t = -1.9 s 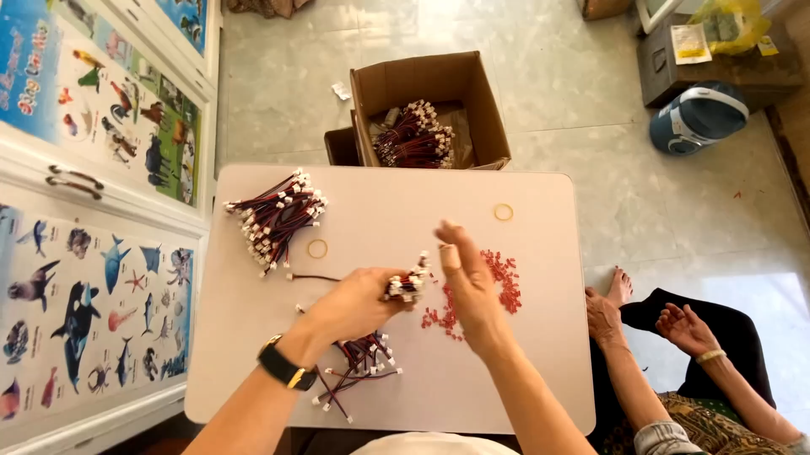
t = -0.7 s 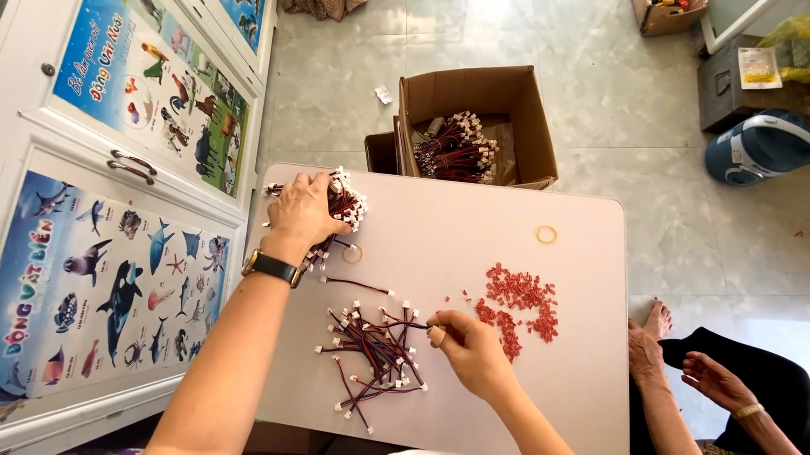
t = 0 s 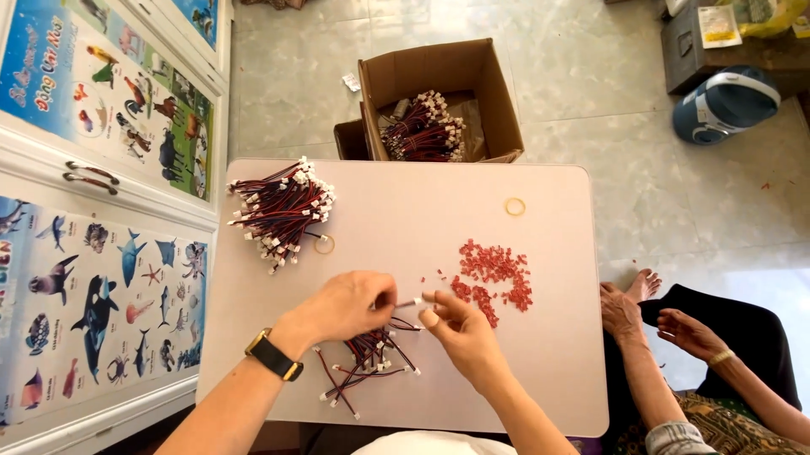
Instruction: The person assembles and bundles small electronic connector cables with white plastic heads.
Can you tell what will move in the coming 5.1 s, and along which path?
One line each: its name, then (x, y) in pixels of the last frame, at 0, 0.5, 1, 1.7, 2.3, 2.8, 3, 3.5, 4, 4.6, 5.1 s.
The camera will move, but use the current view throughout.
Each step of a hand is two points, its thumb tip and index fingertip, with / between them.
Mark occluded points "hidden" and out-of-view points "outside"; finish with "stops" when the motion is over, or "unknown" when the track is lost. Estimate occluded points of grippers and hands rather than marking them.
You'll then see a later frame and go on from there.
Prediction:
small bunch of red-black connector cables: hidden hidden hidden hidden hidden hidden (414, 264) (428, 265) (399, 314) (399, 325) (392, 321)
red-black cable with white plugs: (405, 305) (407, 328) (415, 309) (399, 309) (399, 313) (404, 306) hidden hidden hidden hidden hidden
red-black cable with white plugs: hidden hidden hidden hidden hidden hidden (404, 322) (400, 320) (413, 328) (425, 321) (421, 322)
left hand: (388, 309)/(386, 304) (423, 281)/(422, 279) (427, 290)/(429, 292) (402, 307)/(408, 298) (398, 314)/(405, 306) (417, 310)/(414, 308) (424, 272)/(415, 272) (434, 273)/(427, 268) (417, 328)/(420, 323) (426, 328)/(431, 318) (419, 331)/(428, 323)
right hand: (424, 320)/(425, 310) (436, 322)/(432, 319) (433, 296)/(427, 306) (426, 300)/(426, 289) (413, 306)/(403, 314) (419, 306)/(409, 314) (438, 338)/(441, 332) (426, 341)/(425, 328) (432, 340)/(434, 334) (439, 321)/(434, 331) (437, 321)/(431, 328)

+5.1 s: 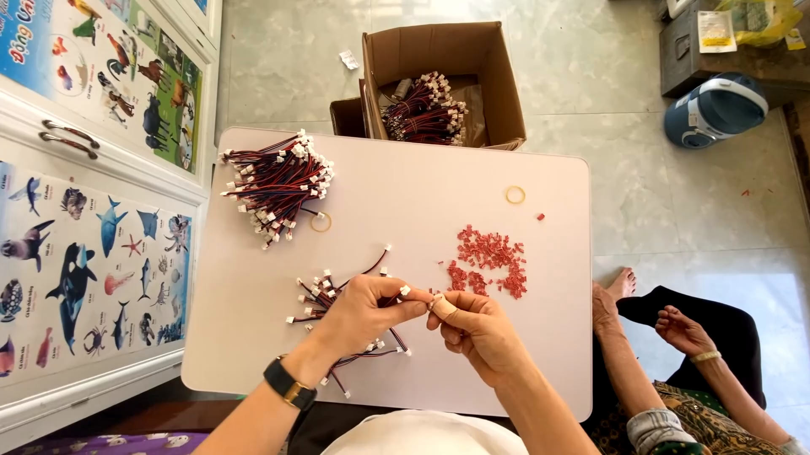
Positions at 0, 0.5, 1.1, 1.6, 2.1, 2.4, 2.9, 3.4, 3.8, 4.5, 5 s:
small bunch of red-black connector cables: (394, 297) (347, 262) (440, 250) (414, 261) (386, 274) (375, 276) (375, 280) (388, 267) (400, 241) (430, 230) (437, 238)
red-black cable with white plugs: (372, 265) (375, 262) (406, 326) (418, 283) (393, 276) (384, 275) (390, 279) (403, 280) hidden hidden hidden
red-black cable with white plugs: hidden hidden hidden hidden hidden hidden hidden (380, 348) (380, 348) (402, 319) (407, 306)
left hand: (421, 308)/(430, 300) (356, 261)/(360, 272) (444, 256)/(434, 252) (423, 267)/(418, 264) (407, 273)/(412, 265) (398, 281)/(399, 271) (397, 284)/(399, 278) (408, 287)/(405, 285) (404, 246)/(403, 259) (432, 235)/(424, 233) (430, 244)/(430, 236)
right hand: (437, 299)/(431, 306) (400, 249)/(394, 242) (433, 316)/(426, 314) (432, 275)/(423, 276) (424, 270)/(413, 272) (417, 275)/(413, 263) (412, 282)/(404, 289) (413, 286)/(403, 291) (410, 348)/(416, 339) (425, 320)/(421, 314) (435, 295)/(426, 295)

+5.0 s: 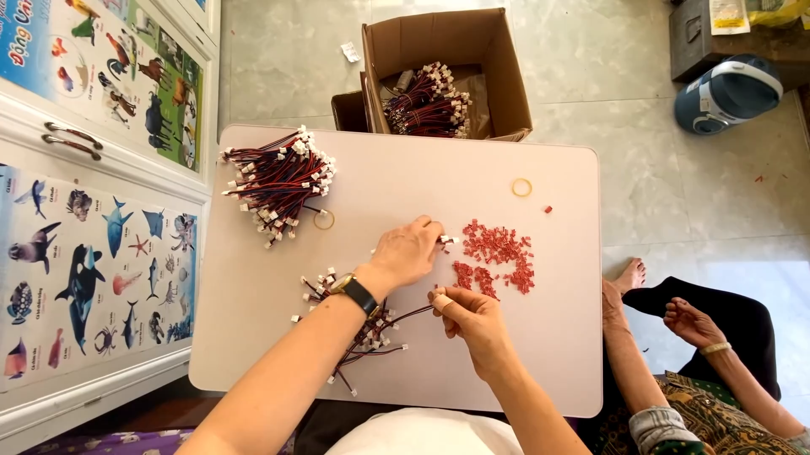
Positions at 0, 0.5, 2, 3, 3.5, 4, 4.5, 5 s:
small bunch of red-black connector cables: (440, 240) (424, 238) (400, 251) (381, 267) (357, 245) (406, 246) (388, 252) (391, 268)
red-black cable with white plugs: (410, 313) (412, 290) (416, 269) (396, 281) hidden hidden hidden hidden
red-black cable with white plugs: hidden hidden (375, 357) (375, 357) (363, 354) (394, 334) (400, 297) (411, 280)
left hand: (433, 246)/(433, 238) (428, 244)/(424, 245) (420, 258)/(418, 254) (399, 284)/(399, 280) (361, 252)/(365, 262) (400, 249)/(400, 243) (405, 259)/(404, 268) (414, 274)/(414, 268)
right hand: (439, 299)/(430, 299) (443, 274)/(432, 280) (435, 261)/(425, 264) (412, 277)/(402, 285) (379, 329)/(379, 321) (412, 311)/(410, 314) (427, 279)/(420, 287) (432, 277)/(422, 279)

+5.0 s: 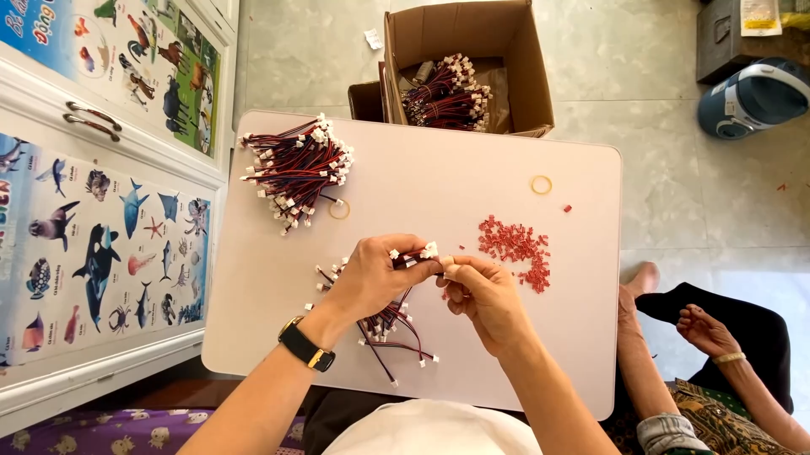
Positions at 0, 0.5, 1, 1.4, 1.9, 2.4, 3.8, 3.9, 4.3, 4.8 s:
small bunch of red-black connector cables: (410, 258) (410, 271) (408, 278) (409, 261) (451, 241) (442, 227) (435, 245) (439, 256) (422, 259) (419, 266)
red-black cable with white plugs: (402, 346) (402, 346) (402, 346) (402, 346) (401, 342) (403, 342) (433, 284) (448, 269) (449, 266) (438, 267)
left hand: (434, 265)/(433, 259) (431, 277)/(438, 268) (424, 283)/(439, 270) (425, 281)/(431, 270) (454, 247)/(451, 241) (446, 238)/(440, 234) (450, 254)/(441, 252) (453, 261)/(448, 253) (453, 272)/(454, 264) (434, 272)/(437, 258)
right hand: (451, 269)/(440, 270) (444, 273)/(431, 282) (443, 276)/(431, 282) (431, 275)/(421, 286) (432, 352)/(434, 344) (445, 353)/(438, 334) (466, 269)/(454, 272) (463, 264)/(454, 270) (466, 268)/(460, 267) (461, 266)/(456, 258)

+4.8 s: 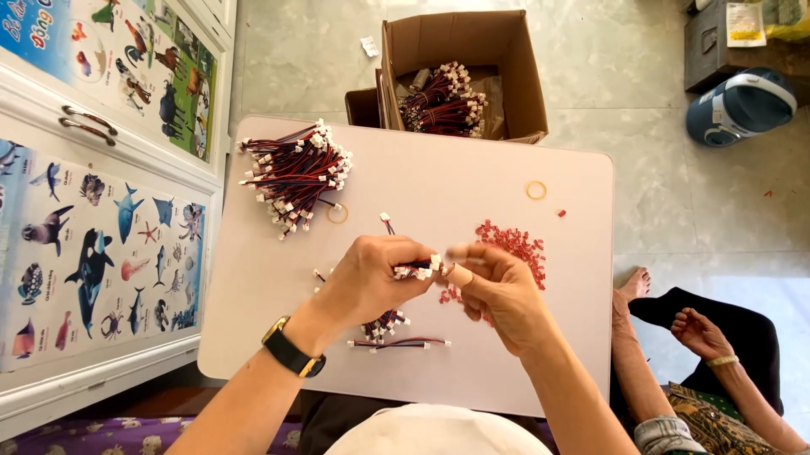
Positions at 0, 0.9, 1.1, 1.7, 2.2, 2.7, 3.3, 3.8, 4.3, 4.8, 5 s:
small bunch of red-black connector cables: (415, 269) (404, 273) (415, 256) (456, 281) (461, 276) (455, 269) (434, 264) (421, 264) (411, 254) (401, 237) (433, 259)
red-black cable with white plugs: (419, 339) (419, 339) (419, 339) (423, 342) (433, 325) (443, 325) (448, 275) (436, 274) (427, 268) hidden hidden
left hand: (430, 275)/(433, 261) (417, 283)/(426, 274) (433, 275)/(425, 268) (443, 281)/(447, 277) (452, 281)/(451, 272) (440, 266)/(441, 263) (449, 271)/(448, 263) (440, 275)/(442, 268) (435, 278)/(439, 273) (409, 245)/(408, 253) (433, 268)/(428, 263)
right hand: (456, 270)/(451, 261) (441, 274)/(432, 285) (437, 269)/(428, 279) (454, 347)/(453, 337) (464, 310)/(455, 315) (483, 299)/(473, 304) (462, 269)/(454, 274) (455, 275)/(446, 278) (444, 274)/(437, 283) (419, 307)/(412, 296) (431, 318)/(424, 306)

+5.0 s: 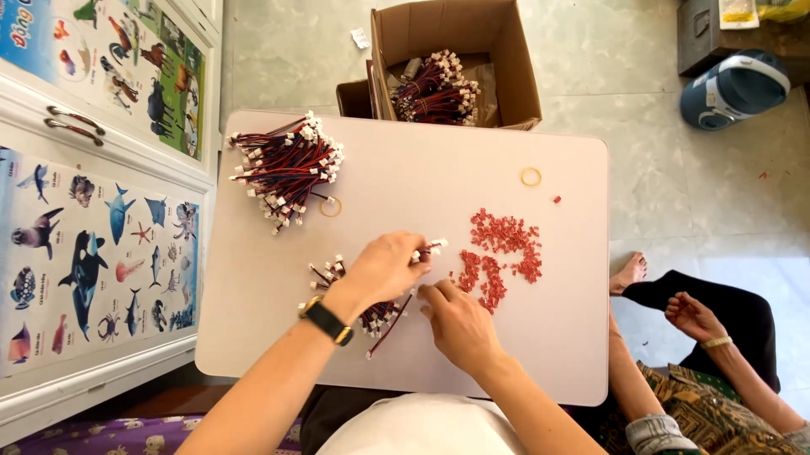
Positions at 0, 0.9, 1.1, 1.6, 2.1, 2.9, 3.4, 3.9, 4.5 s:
small bunch of red-black connector cables: (425, 252) (418, 245) (411, 242) (402, 250) (406, 269) (372, 228) (448, 258) (435, 247) (448, 252)
red-black cable with white plugs: (391, 324) (430, 271) (429, 255) (426, 262) (427, 265) hidden hidden hidden hidden
red-black cable with white plugs: hidden hidden hidden hidden hidden hidden (408, 308) (407, 303) (421, 287)
left hand: (425, 260)/(420, 255) (437, 257)/(437, 258) (434, 251)/(434, 250) (423, 260)/(420, 251) (409, 272)/(428, 257) (382, 233)/(379, 244) (441, 268)/(434, 262) (428, 259)/(420, 252) (431, 252)/(437, 246)
right hand: (425, 311)/(418, 299) (447, 271)/(438, 273) (448, 253)/(438, 256) (445, 258)/(438, 250) (441, 259)/(434, 270) (371, 317)/(393, 315) (414, 321)/(420, 313) (423, 317)/(427, 308) (444, 286)/(438, 285)

